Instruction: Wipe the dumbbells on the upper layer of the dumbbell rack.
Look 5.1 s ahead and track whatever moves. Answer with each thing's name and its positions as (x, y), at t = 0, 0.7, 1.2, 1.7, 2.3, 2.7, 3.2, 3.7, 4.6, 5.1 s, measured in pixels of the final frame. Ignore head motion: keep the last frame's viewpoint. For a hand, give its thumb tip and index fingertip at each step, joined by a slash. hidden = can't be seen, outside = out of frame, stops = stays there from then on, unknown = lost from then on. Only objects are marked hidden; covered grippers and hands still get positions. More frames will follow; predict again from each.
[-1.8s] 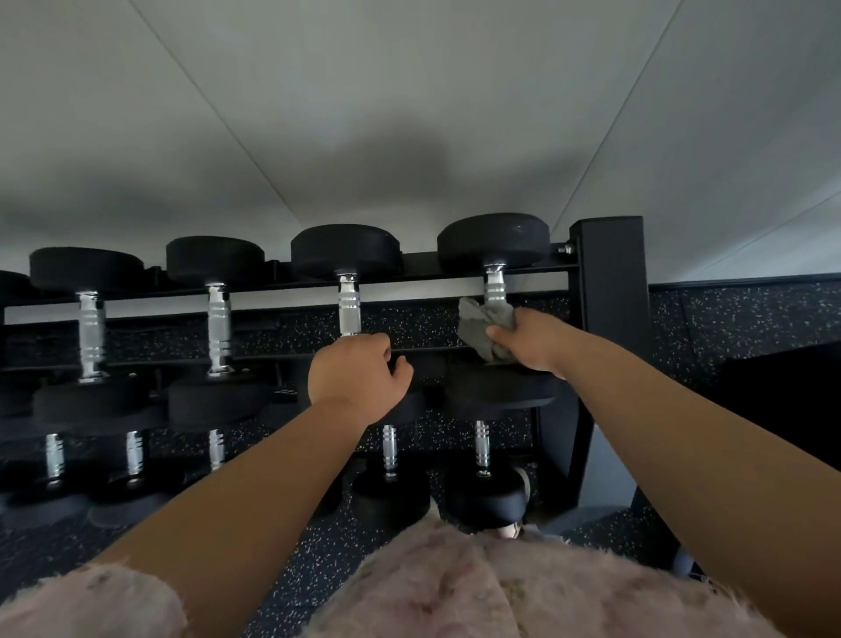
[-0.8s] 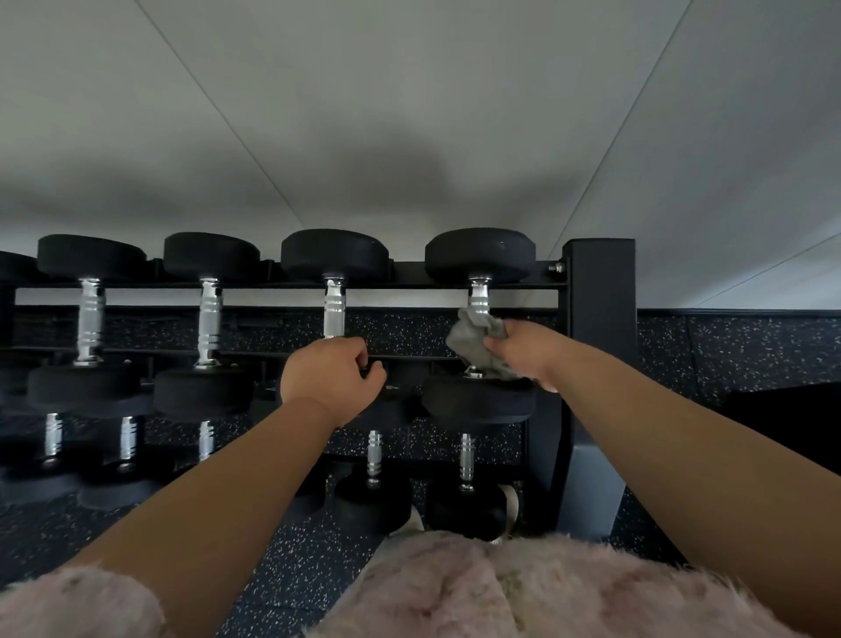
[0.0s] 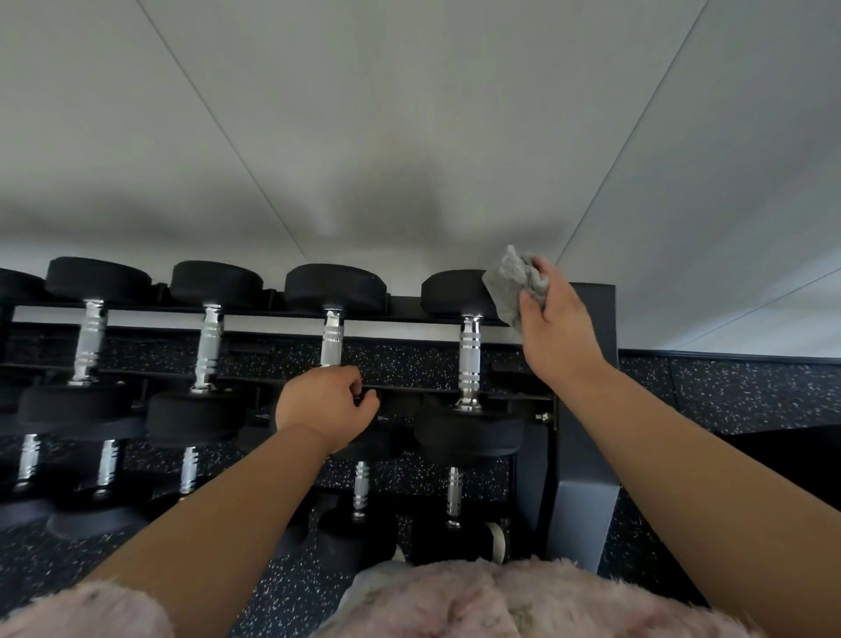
gray cleaning cloth: (513, 283) (468, 273) (470, 280) (438, 298) (453, 302) (443, 308) (387, 294) (379, 320) (396, 344) (396, 419)
left hand: (370, 389)/(353, 399) (367, 377)/(348, 393) (367, 380)/(348, 395) (366, 381)/(348, 393) (366, 383)/(348, 395) (366, 384)/(349, 396) (366, 384)/(349, 394) (367, 387)/(348, 397) (368, 384)/(349, 396) (354, 374)/(350, 385)
right hand: (527, 288)/(520, 262) (478, 273)/(483, 271) (485, 278)/(486, 280) (436, 306)/(446, 275) (456, 301)/(458, 284) (458, 321)/(447, 274) (402, 294)/(395, 280) (391, 328)/(385, 319) (403, 331)/(406, 322) (407, 406)/(414, 390)

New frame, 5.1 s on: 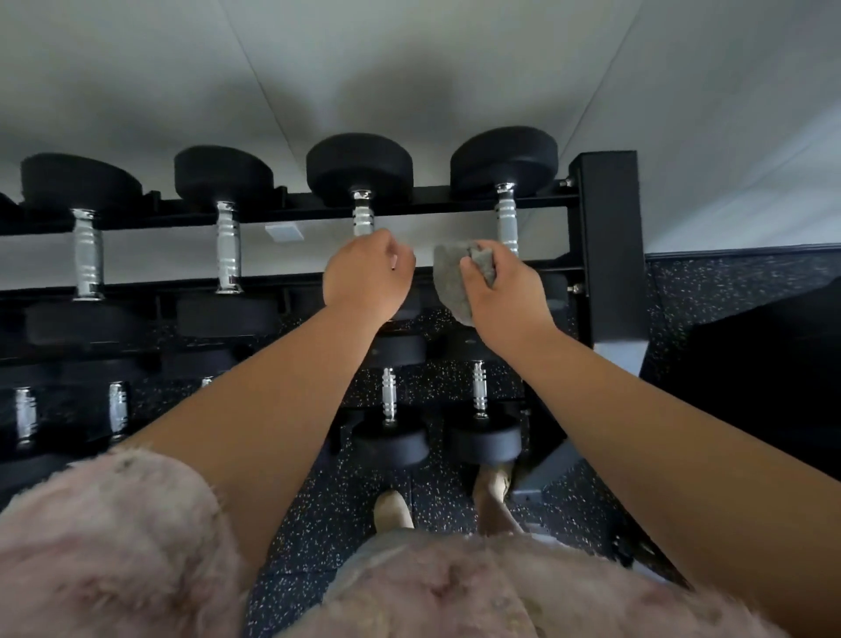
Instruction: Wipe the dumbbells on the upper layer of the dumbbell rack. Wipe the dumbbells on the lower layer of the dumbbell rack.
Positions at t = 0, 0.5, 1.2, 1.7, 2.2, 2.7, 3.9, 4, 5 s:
gray cleaning cloth: (457, 275) (505, 435) (487, 438) (480, 440) (452, 442) (459, 450) (480, 435) (504, 431) (491, 428)
left hand: (403, 243)/(396, 259) (351, 389)/(340, 369) (403, 430)/(396, 423) (423, 432)/(407, 431) (423, 434)/(407, 431) (419, 427)/(406, 433) (423, 424)/(411, 432) stops
right hand: (472, 255)/(471, 247) (515, 418)/(518, 423) (492, 438)/(502, 422) (487, 437)/(490, 421) (462, 443)/(462, 428) (460, 450)/(475, 430) (487, 441)/(497, 423) (512, 438)/(509, 428) (495, 437)/(516, 420)

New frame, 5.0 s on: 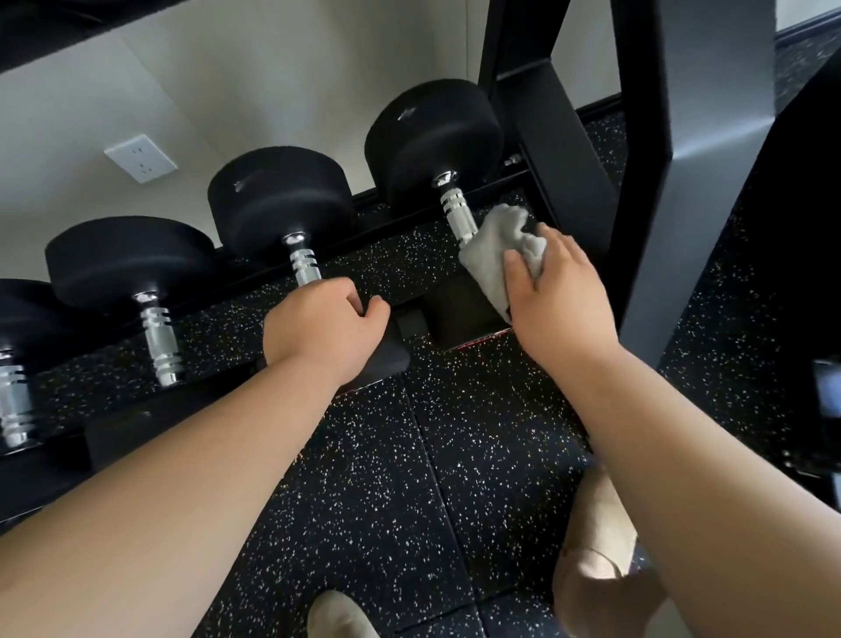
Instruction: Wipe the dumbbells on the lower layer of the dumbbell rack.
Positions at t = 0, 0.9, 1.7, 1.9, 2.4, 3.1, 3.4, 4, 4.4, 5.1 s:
gray cleaning cloth: (498, 253) (553, 276) (433, 308) (453, 269) (354, 323) (231, 412) (288, 368) (351, 344) (321, 357) (331, 345)
left hand: (374, 290)/(356, 318) (371, 292)/(353, 317) (376, 290)/(359, 313) (335, 298)/(336, 311) (218, 383)/(208, 379) (205, 363)/(196, 377) stops
right hand: (510, 251)/(542, 224) (565, 265)/(557, 283) (444, 317)/(448, 255) (470, 277)/(481, 230) (343, 330)/(346, 300) (225, 430)/(236, 369) (284, 356)/(293, 340) (345, 315)/(339, 313) (311, 339)/(311, 315) (330, 331)/(318, 319)

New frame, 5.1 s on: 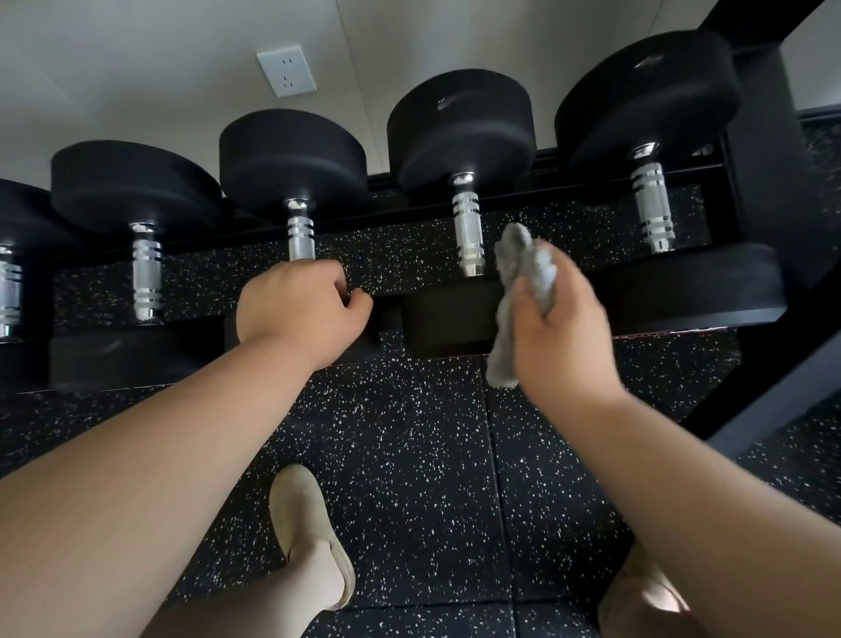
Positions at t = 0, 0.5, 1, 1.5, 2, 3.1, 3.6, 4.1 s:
gray cleaning cloth: (518, 295) (541, 300) (530, 289) (511, 272) (462, 224) (456, 212) (459, 208) (460, 221)
left hand: (360, 286)/(340, 300) (360, 286)/(339, 302) (360, 285)/(340, 300) (433, 230)/(438, 269) (443, 235)/(450, 269) (443, 239)/(431, 226) (448, 236)/(431, 227) (455, 236)/(443, 234)
right hand: (523, 279)/(510, 263) (565, 283)/(541, 275) (543, 259)/(535, 251) (532, 246)/(532, 218) (449, 196)/(483, 197) (444, 185)/(469, 205) (441, 179)/(455, 214) (446, 196)/(454, 229)

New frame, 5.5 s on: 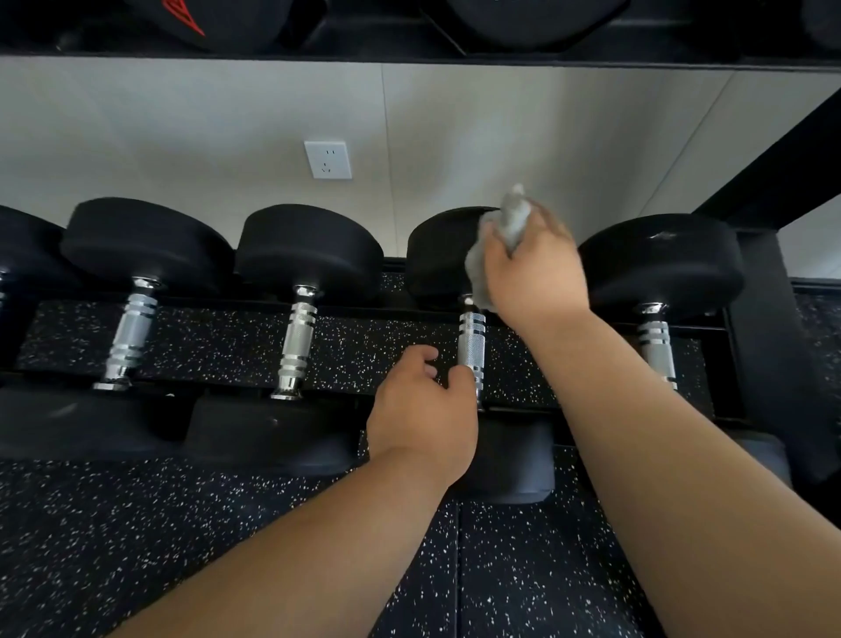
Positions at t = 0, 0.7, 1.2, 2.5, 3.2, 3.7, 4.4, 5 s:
gray cleaning cloth: (497, 243) (491, 268) (473, 256) (483, 261) (519, 284) (516, 287) (738, 280) (690, 270)
left hand: (458, 364)/(441, 348) (458, 364)/(444, 350) (461, 365)/(445, 352) (453, 365)/(443, 350) (450, 365)/(444, 352) (449, 363)/(444, 350) (480, 365)/(467, 376) (516, 375)/(503, 392)
right hand: (494, 219)/(507, 214) (500, 239)/(528, 219) (466, 234)/(494, 204) (471, 267)/(501, 217) (551, 244)/(535, 265) (531, 260)/(547, 266) (769, 243)/(757, 265) (731, 239)/(724, 233)

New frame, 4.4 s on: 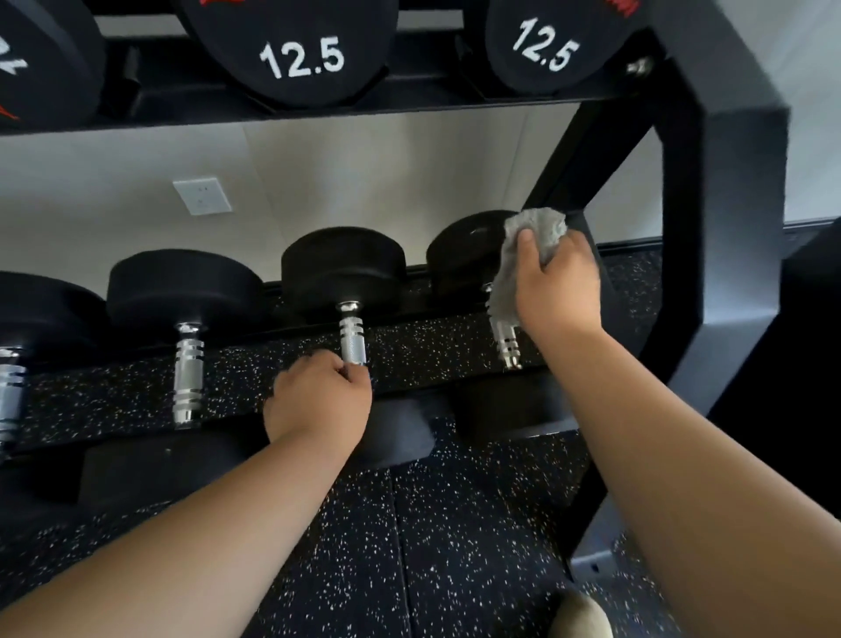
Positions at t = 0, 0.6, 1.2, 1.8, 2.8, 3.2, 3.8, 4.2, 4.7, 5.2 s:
gray cleaning cloth: (522, 257) (507, 253) (503, 250) (520, 257) (470, 250) (485, 256) (505, 258) (479, 257) (466, 261) (420, 294)
left hand: (352, 360)/(347, 371) (383, 361)/(378, 378) (383, 362)/(379, 382) (383, 361)/(379, 382) (384, 362)/(381, 383) (383, 361)/(380, 383) (383, 362)/(380, 384) (383, 362)/(380, 383) (382, 363)/(379, 384) (388, 362)/(378, 383)
right hand: (528, 228)/(535, 244) (525, 225)/(526, 221) (528, 220)/(526, 219) (550, 230)/(544, 245) (463, 243)/(475, 214) (505, 226)/(534, 215) (540, 228)/(540, 242) (475, 234)/(516, 208) (470, 234)/(500, 204) (418, 294)/(423, 266)

